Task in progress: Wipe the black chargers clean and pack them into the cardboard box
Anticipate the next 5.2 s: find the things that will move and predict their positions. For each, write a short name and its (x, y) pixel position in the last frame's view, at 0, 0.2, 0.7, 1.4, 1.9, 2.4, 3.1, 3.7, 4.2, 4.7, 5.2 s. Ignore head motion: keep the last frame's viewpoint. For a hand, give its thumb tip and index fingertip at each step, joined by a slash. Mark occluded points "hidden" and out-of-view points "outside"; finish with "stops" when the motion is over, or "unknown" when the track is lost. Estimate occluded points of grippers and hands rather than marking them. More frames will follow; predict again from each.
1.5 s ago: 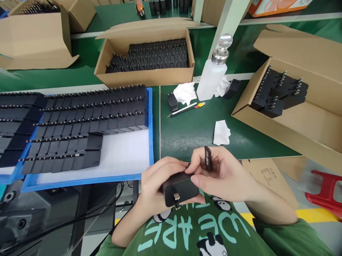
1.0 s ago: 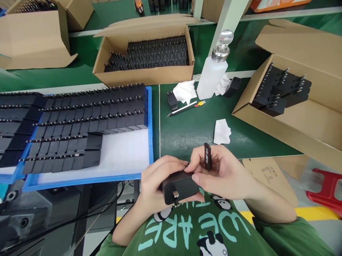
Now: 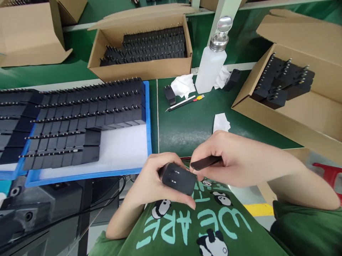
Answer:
black charger: (178, 178) (179, 178) (180, 175) (186, 169) (183, 171) (183, 171) (184, 170) (190, 169) (196, 172) (193, 182) (188, 195)
black tweezers: (206, 163) (201, 168) (195, 171) (229, 213) (222, 214) (221, 212) (220, 206) (228, 200) (257, 184) outside (305, 163)
left hand: (201, 212)/(186, 178) (199, 209)/(183, 178) (202, 205)/(185, 174) (187, 187)/(190, 183) (182, 187)/(188, 184) (180, 183)/(187, 177) (186, 178)/(190, 173) (193, 177)/(196, 173) (202, 205)/(188, 151) (196, 205)/(193, 167) (187, 221)/(197, 176)
right hand: (198, 170)/(208, 182) (204, 170)/(210, 183) (200, 164)/(207, 169) (200, 186)/(188, 165) (195, 186)/(185, 165) (193, 186)/(184, 164) (194, 186)/(183, 162) (197, 184)/(193, 160) (202, 191)/(201, 154) (275, 221)/(246, 166) (232, 192)/(232, 196)

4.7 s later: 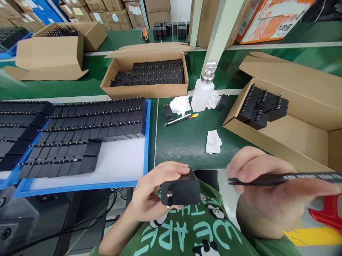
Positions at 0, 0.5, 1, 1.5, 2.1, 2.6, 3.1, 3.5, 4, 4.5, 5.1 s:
black charger: (181, 190) (176, 201) (175, 205) (175, 204) (175, 200) (175, 200) (175, 201) (175, 201) (174, 194) (174, 182) (177, 171)
black tweezers: (286, 178) (248, 173) (246, 172) (242, 171) (240, 171) (237, 170) (237, 170) (236, 170) (258, 169) (201, 144) (185, 128)
left hand: (183, 212)/(181, 176) (174, 224)/(184, 185) (169, 230)/(181, 185) (166, 241)/(181, 187) (167, 233)/(181, 184) (168, 232)/(181, 182) (167, 234)/(181, 184) (163, 234)/(182, 184) (171, 222)/(181, 179) (175, 200)/(176, 167) (176, 185)/(168, 179)
right hand: (243, 224)/(224, 178) (208, 196)/(205, 197) (205, 197)/(204, 200) (205, 195)/(203, 199) (203, 193)/(200, 197) (202, 192)/(200, 196) (202, 192)/(200, 196) (202, 192)/(200, 196) (211, 164)/(202, 172) (193, 147)/(189, 146) (185, 183)/(177, 164)

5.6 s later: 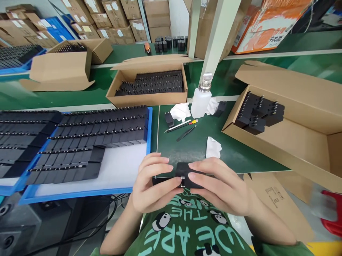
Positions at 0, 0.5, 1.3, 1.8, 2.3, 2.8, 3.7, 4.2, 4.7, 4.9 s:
black charger: (188, 176) (192, 181) stops
left hand: (176, 182)/(178, 181) (177, 185)/(176, 192) stops
right hand: (198, 188)/(190, 177) (201, 195)/(190, 189) (201, 194)/(190, 190) (201, 193)/(189, 190) (203, 191)/(190, 190) (201, 195)/(189, 194) (204, 193)/(190, 193) stops

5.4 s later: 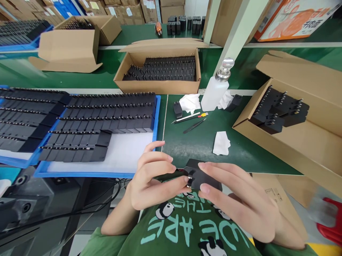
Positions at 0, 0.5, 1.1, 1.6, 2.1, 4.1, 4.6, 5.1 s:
black charger: (202, 176) (199, 179) (198, 186) (198, 185) (199, 184) hidden hidden hidden
left hand: (186, 177)/(185, 181) (194, 197)/(194, 163) (191, 200)/(197, 172) (194, 200)/(200, 174) (197, 202)/(200, 175) (92, 152)/(72, 137) (124, 131)/(120, 120) (126, 133)/(119, 120)
right hand: (219, 188)/(202, 187) (206, 187)/(197, 186) (201, 190)/(191, 194) (204, 191)/(193, 194) (207, 191)/(195, 193) unknown

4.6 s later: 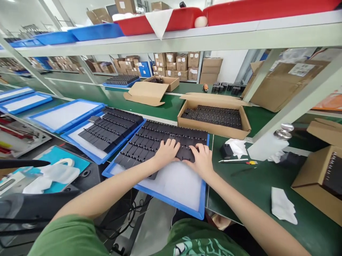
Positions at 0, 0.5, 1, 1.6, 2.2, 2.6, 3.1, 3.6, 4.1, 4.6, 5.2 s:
white cleaning wipe: (283, 206) (283, 206) (283, 206) (283, 206) (283, 206) (283, 206) (279, 199) (281, 202) (303, 214) (298, 129) (302, 134)
row of black chargers: (183, 153) (179, 153) (236, 183) (233, 183) (231, 186) (238, 187) (239, 189) (238, 190) (238, 186) (242, 184) (242, 184)
white pump bottle with metal lid: (269, 144) (269, 144) (269, 144) (269, 144) (269, 144) (269, 144) (269, 144) (269, 144) (269, 144) (270, 143) (275, 111)
left hand: (178, 156)/(178, 146) (181, 158)/(177, 146) (237, 197)/(234, 177) (236, 191)/(231, 171) (266, 208)/(266, 180) (238, 189)/(238, 172) (254, 193)/(255, 181) (271, 215)/(260, 210) (235, 190)/(233, 165) (275, 153)/(266, 134) outside/(323, 131)
right hand: (184, 159)/(189, 148) (183, 161)/(188, 148) (249, 185)/(260, 172) (267, 236)/(247, 218) (293, 219)/(310, 206) (269, 203)/(268, 183) (282, 208)/(278, 199) (286, 209)/(279, 200) (320, 207)/(307, 203) (307, 137)/(298, 128) (296, 120)/(303, 117)

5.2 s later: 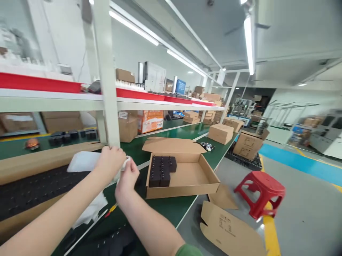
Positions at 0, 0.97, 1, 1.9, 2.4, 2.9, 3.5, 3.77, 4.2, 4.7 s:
white cleaning wipe: (125, 164) (128, 180) (128, 181) (151, 199) (155, 211) (126, 231) outside (98, 252) outside (90, 252)
row of black chargers: (110, 245) (110, 245) (110, 245) outside outside outside outside outside outside outside
white pump bottle with metal lid: (88, 161) (114, 180) stops
left hand: (131, 158)/(124, 160) (116, 177)/(112, 174) (116, 177)/(112, 174) outside outside/(121, 231) outside outside outside outside/(136, 247) outside/(135, 240)
right hand: (109, 160)/(116, 154) (118, 171)/(120, 168) (119, 174)/(120, 170) (155, 202)/(149, 200) (160, 208)/(155, 204) (134, 245)/(124, 228) outside (103, 238)/(85, 242) outside (88, 244)/outside

